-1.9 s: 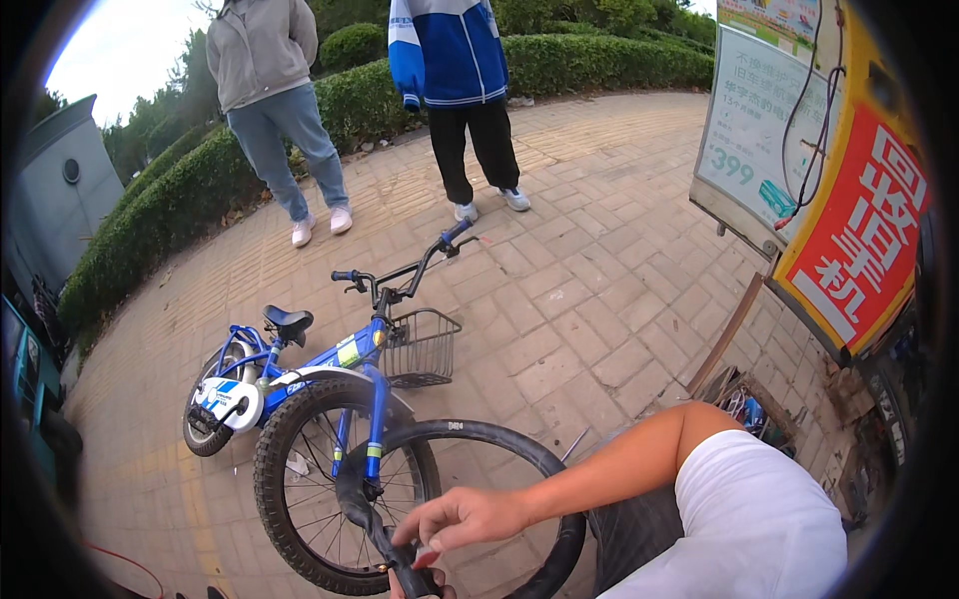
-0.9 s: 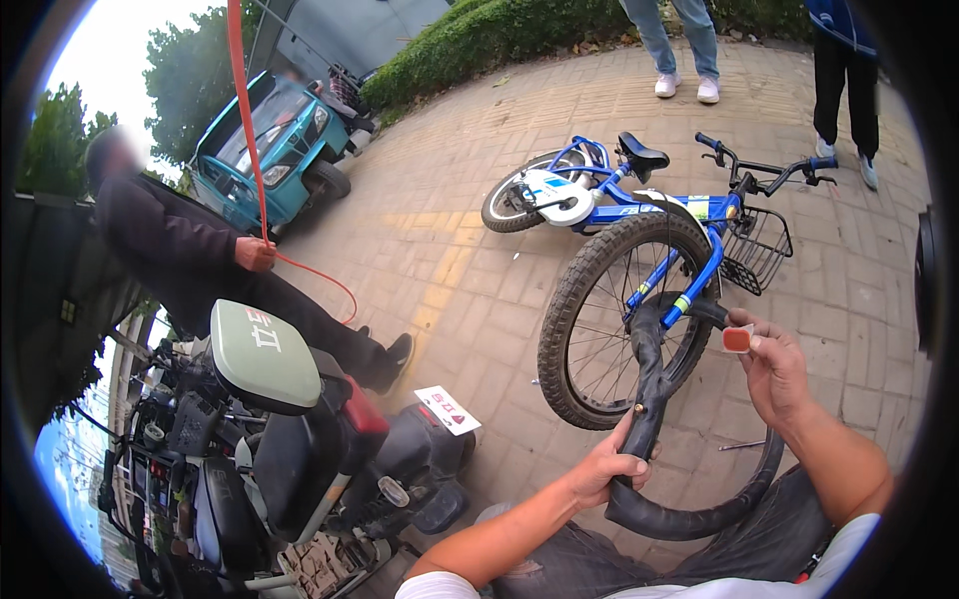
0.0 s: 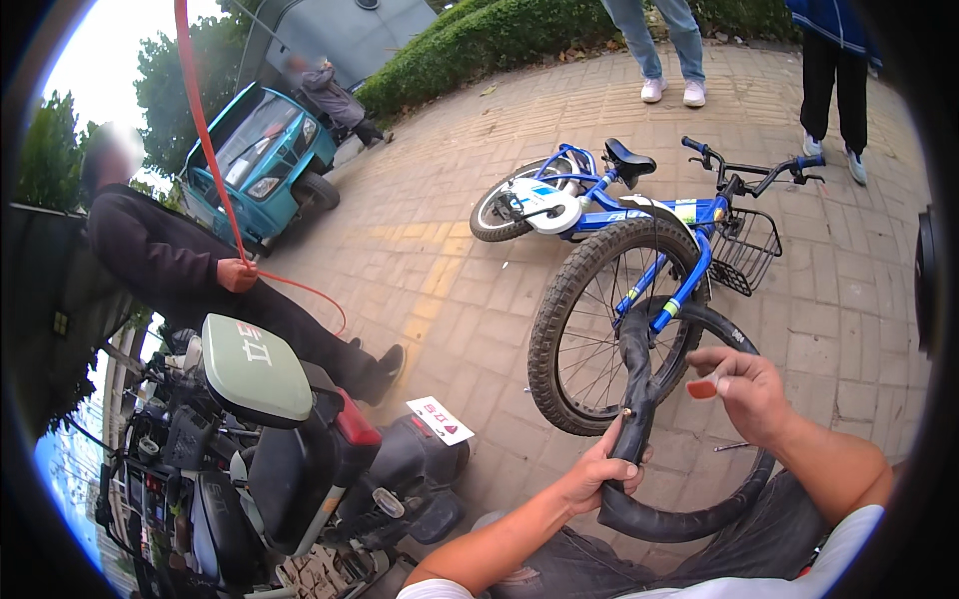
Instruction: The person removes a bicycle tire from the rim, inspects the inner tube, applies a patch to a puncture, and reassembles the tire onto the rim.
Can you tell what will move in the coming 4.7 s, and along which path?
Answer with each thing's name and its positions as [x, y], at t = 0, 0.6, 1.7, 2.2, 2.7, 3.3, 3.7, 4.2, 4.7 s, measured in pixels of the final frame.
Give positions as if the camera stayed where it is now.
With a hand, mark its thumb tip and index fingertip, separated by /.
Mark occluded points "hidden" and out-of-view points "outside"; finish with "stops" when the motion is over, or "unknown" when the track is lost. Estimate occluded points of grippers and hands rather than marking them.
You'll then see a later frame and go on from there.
black rubber inner tube: [682, 526] [685, 523] [701, 521] [712, 519] [752, 471] [665, 518] stops
small orange-edged tire patch: [701, 388] [673, 456] [643, 459] [705, 354] [654, 548] [651, 390] stops
left hand: [633, 473]/[642, 412] [634, 471]/[644, 408] [614, 469]/[621, 424] [620, 472]/[631, 419] [613, 476]/[627, 433] [623, 471]/[640, 436] [624, 471]/[639, 427] [628, 468]/[641, 422] unknown
right hand: [720, 387]/[714, 391] [708, 415]/[700, 414] [687, 394]/[675, 388] [696, 399]/[694, 406] [669, 475]/[661, 480] [668, 392]/[659, 388] [669, 394]/[660, 388] [667, 393]/[659, 389] [659, 392]/[663, 389]

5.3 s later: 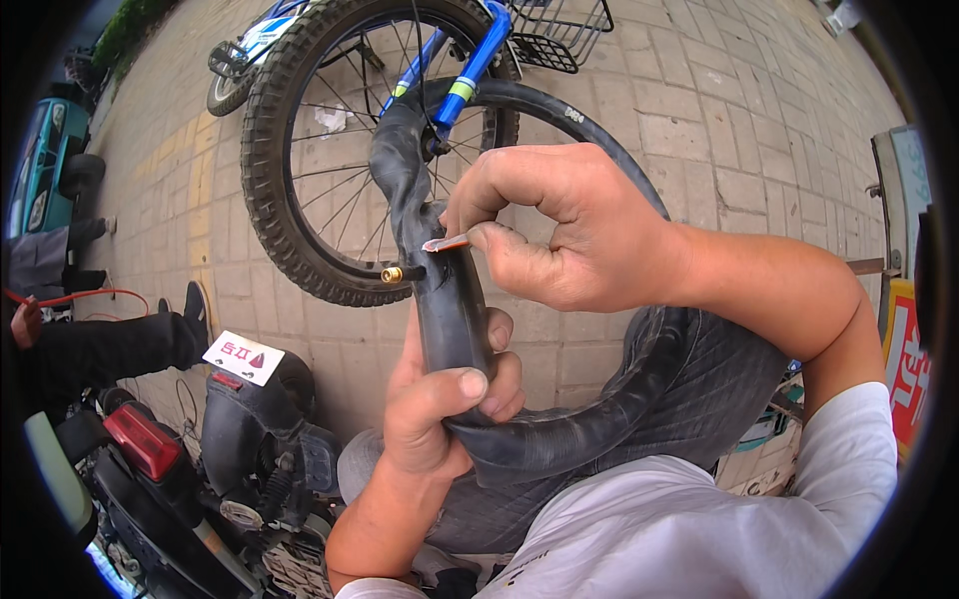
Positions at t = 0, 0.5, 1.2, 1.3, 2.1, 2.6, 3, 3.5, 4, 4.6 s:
black rubber inner tube: [577, 437] [574, 437] [570, 436] [570, 435] [572, 434] [568, 433] [574, 427] [571, 420] [545, 388] [526, 393]
small orange-edged tire patch: [447, 243] [444, 260] [439, 271] [439, 272] [437, 274] [437, 268] [447, 265] [442, 269] [407, 271] hidden
left hand: [471, 387]/[464, 273] [471, 384]/[469, 282] [466, 386]/[469, 290] [467, 383]/[471, 292] [461, 384]/[469, 295] [451, 384]/[463, 284] [453, 376]/[483, 293] [443, 370]/[474, 294] [420, 274]/[391, 255] [371, 259]/[381, 274]
right hand: [479, 241]/[482, 224] [493, 262]/[484, 249] [475, 287]/[472, 265] [476, 285]/[471, 268] [479, 291]/[473, 276] [487, 283]/[476, 253] [434, 276]/[433, 282] [424, 247]/[426, 248] [400, 260]/[411, 256] [474, 226]/[474, 207]

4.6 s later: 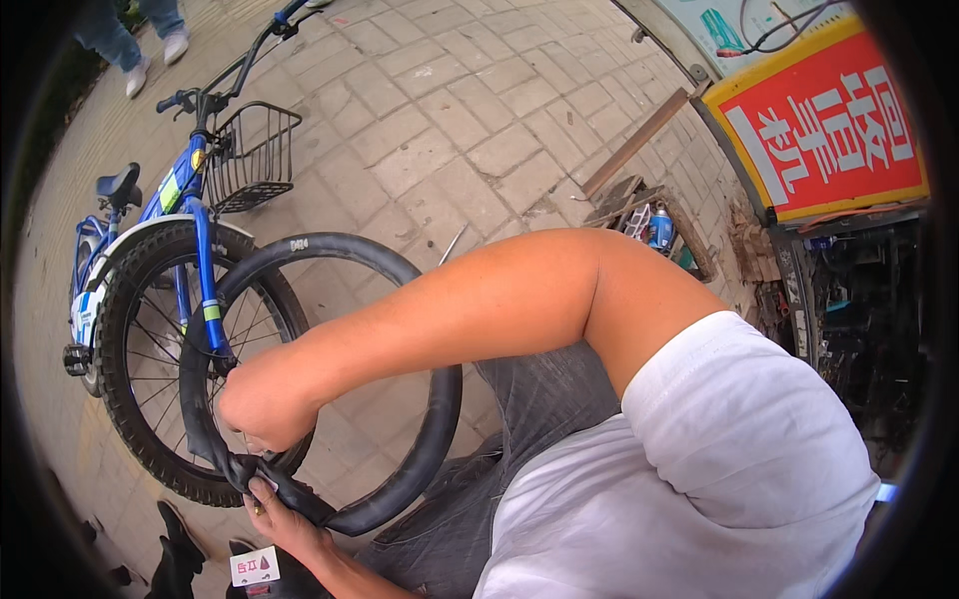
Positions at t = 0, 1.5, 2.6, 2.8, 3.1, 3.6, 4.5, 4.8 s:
black rubber inner tube: [412, 479] [398, 494] [423, 485] [396, 474] [409, 480] [410, 483] [364, 451] [368, 446]
small orange-edged tire patch: hidden [259, 510] [286, 465] [272, 463] [267, 466] [268, 462] [222, 417] [227, 416]
metal cylinder tool with bent rod: hidden [627, 230] [290, 440] [277, 436] [272, 436] [277, 440] [237, 377] [223, 373]
left hand: [248, 475]/[264, 474] [248, 503]/[239, 506] [316, 475]/[308, 464] [297, 465]/[287, 460] [293, 470]/[287, 465] [294, 472]/[289, 470] [256, 426]/[204, 384] [246, 423]/[216, 395]
right hand: [265, 435]/[262, 414] [636, 231]/[636, 232] [285, 483]/[317, 427] [274, 481]/[307, 423] [269, 483]/[300, 423] [267, 482]/[304, 427] [229, 423]/[257, 371] [205, 405]/[244, 365]

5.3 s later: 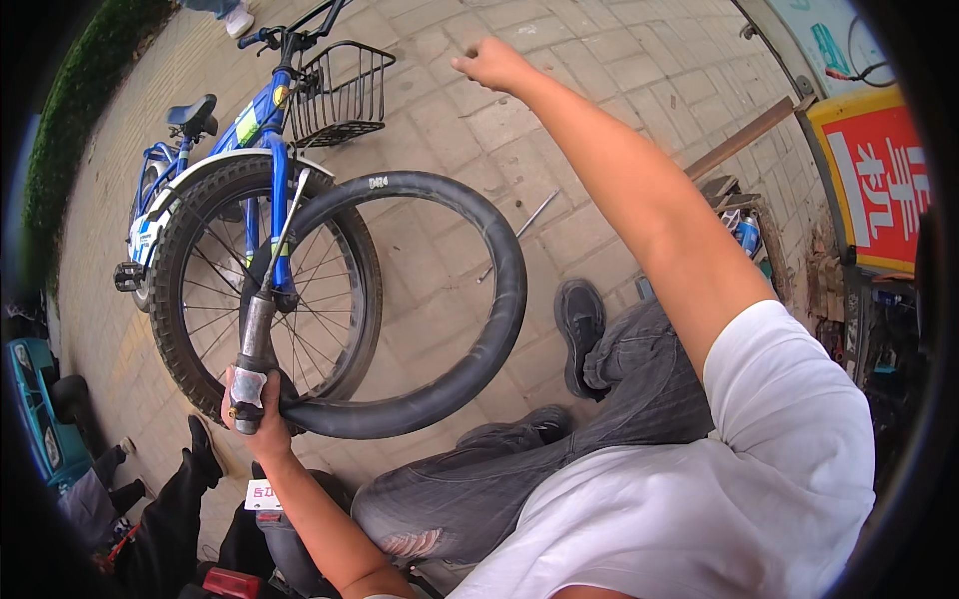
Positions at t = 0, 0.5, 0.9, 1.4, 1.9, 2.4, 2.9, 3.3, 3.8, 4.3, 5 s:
black rubber inner tube: [412, 409] [412, 410] [416, 413] [415, 419] [412, 420] [403, 427] [395, 427] [396, 437] [400, 432] stops
small orange-edged tire patch: [247, 386] [270, 389] [275, 355] [282, 335] [274, 333] [276, 337] [278, 336] [279, 351] [274, 344] stops
metal cylinder tool with bent rod: [261, 311] [284, 320] [271, 292] [268, 285] [257, 286] [255, 291] [256, 289] [261, 304] [257, 303] [259, 304] [256, 295]
long steel tire lever: [521, 234] [518, 238] [493, 45] [297, 362] [276, 350] [293, 224] [277, 269] [264, 282] [254, 306] [235, 318] [282, 348]
left hand: [273, 370]/[254, 362] [293, 381]/[279, 375] [286, 359]/[265, 354] [282, 351]/[261, 338] [274, 355]/[252, 340] [273, 352]/[251, 339] [273, 351]/[252, 341] [277, 360]/[258, 352] [269, 354]/[252, 344] stops
right hand: [447, 72]/[465, 78] [540, 227]/[532, 218] [584, 86]/[577, 75] [383, 339]/[374, 319] [365, 330]/[367, 317] [368, 334]/[368, 317] [366, 340]/[372, 333] [384, 343]/[393, 332] [365, 334]/[377, 320] [352, 327]/[370, 320] [353, 331]/[373, 321]

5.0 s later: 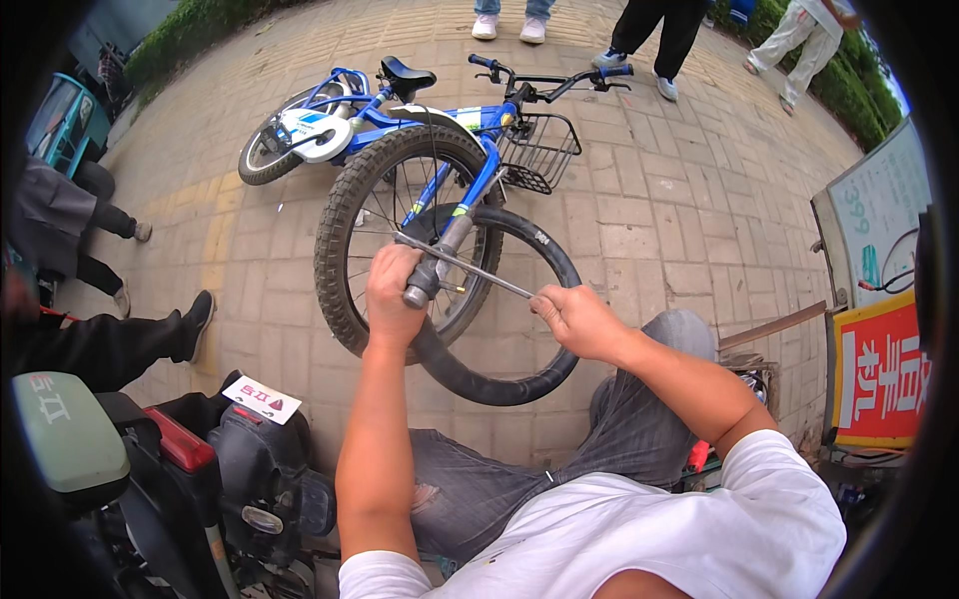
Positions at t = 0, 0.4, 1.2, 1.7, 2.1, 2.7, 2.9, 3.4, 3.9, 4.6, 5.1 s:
small orange-edged tire patch: [444, 270] [426, 262] [416, 255] [413, 250] [404, 253] [406, 246] [399, 244] [404, 249] [422, 271] [435, 271] [423, 260]
metal cylinder tool with bent rod: [457, 228] [454, 224] [446, 221] [443, 218] [431, 218] [434, 213] [427, 209] [434, 215] [458, 245] [475, 249] [454, 237]
long steel tire lever: [470, 270] [562, 210] [538, 245] [548, 231] [454, 209] [533, 201] [506, 188] [516, 185] [369, 226] [372, 246] [408, 136]
left hand: [424, 275]/[423, 254] [433, 275]/[416, 252] [429, 268]/[409, 251] [430, 265]/[409, 250] [425, 268]/[403, 256] [424, 257]/[405, 249] [422, 259]/[403, 251] [426, 264]/[403, 249] [441, 289]/[421, 268] [450, 299]/[427, 248] [436, 279]/[409, 267]
right hand: [539, 289]/[537, 297] [531, 307]/[522, 313] [508, 313]/[503, 326] [499, 314]/[497, 327] [507, 298]/[501, 316] [509, 295]/[499, 320] [506, 302]/[502, 323] [509, 295]/[504, 314] [437, 241]/[442, 239] [432, 255]/[468, 257] [454, 186]/[474, 194]

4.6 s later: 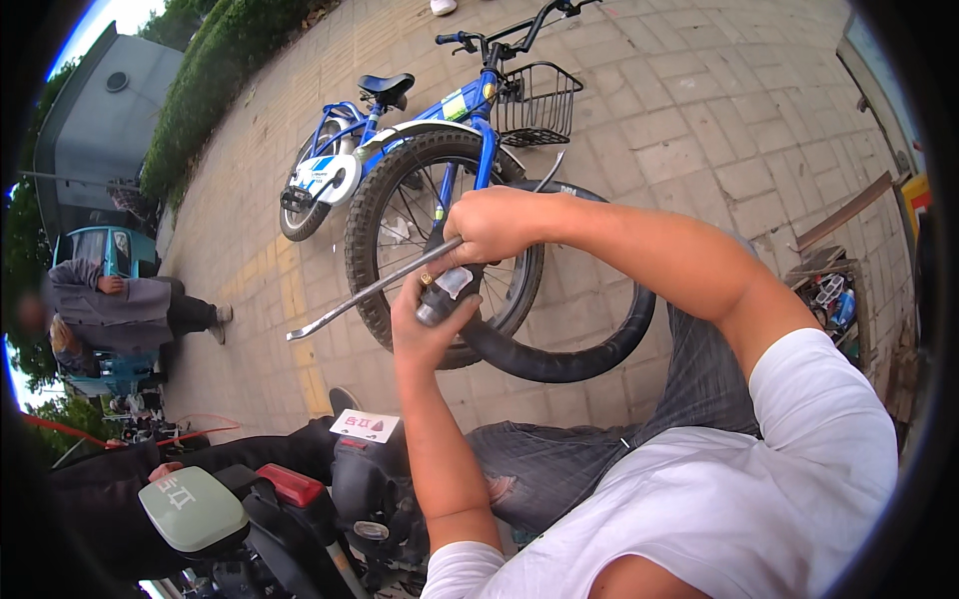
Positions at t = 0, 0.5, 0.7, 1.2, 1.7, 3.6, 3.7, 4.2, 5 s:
black rubber inner tube: [551, 367] [559, 363] [548, 363] [545, 367] [544, 366] [535, 367] stops
small orange-edged tire patch: [454, 280] [443, 272] [413, 264] [409, 265] [407, 268] [404, 269] [396, 278] [399, 276] [405, 270]
metal cylinder tool with bent rod: [482, 247] [464, 239] [428, 231] [422, 229] [422, 226] [416, 227] [408, 236] stops
long steel tire lever: [382, 286] [369, 179] [423, 229] [444, 148] [420, 180] [432, 273] [416, 277] [415, 285] [422, 234]
left hand: [475, 302]/[441, 261] [461, 285]/[434, 282] [435, 274]/[415, 284] [430, 271]/[411, 282] [428, 274]/[409, 287] [427, 271]/[407, 284] [419, 276]/[402, 289] [418, 279]/[395, 288] [423, 277]/[394, 280]
right hand: [436, 274]/[478, 257] [427, 206]/[459, 196] [469, 267]/[497, 247] [508, 278]/[503, 269] [506, 273]/[500, 264] [493, 310]/[504, 315] [496, 309]/[509, 311] [492, 304]/[508, 315] [510, 280]/[523, 299]

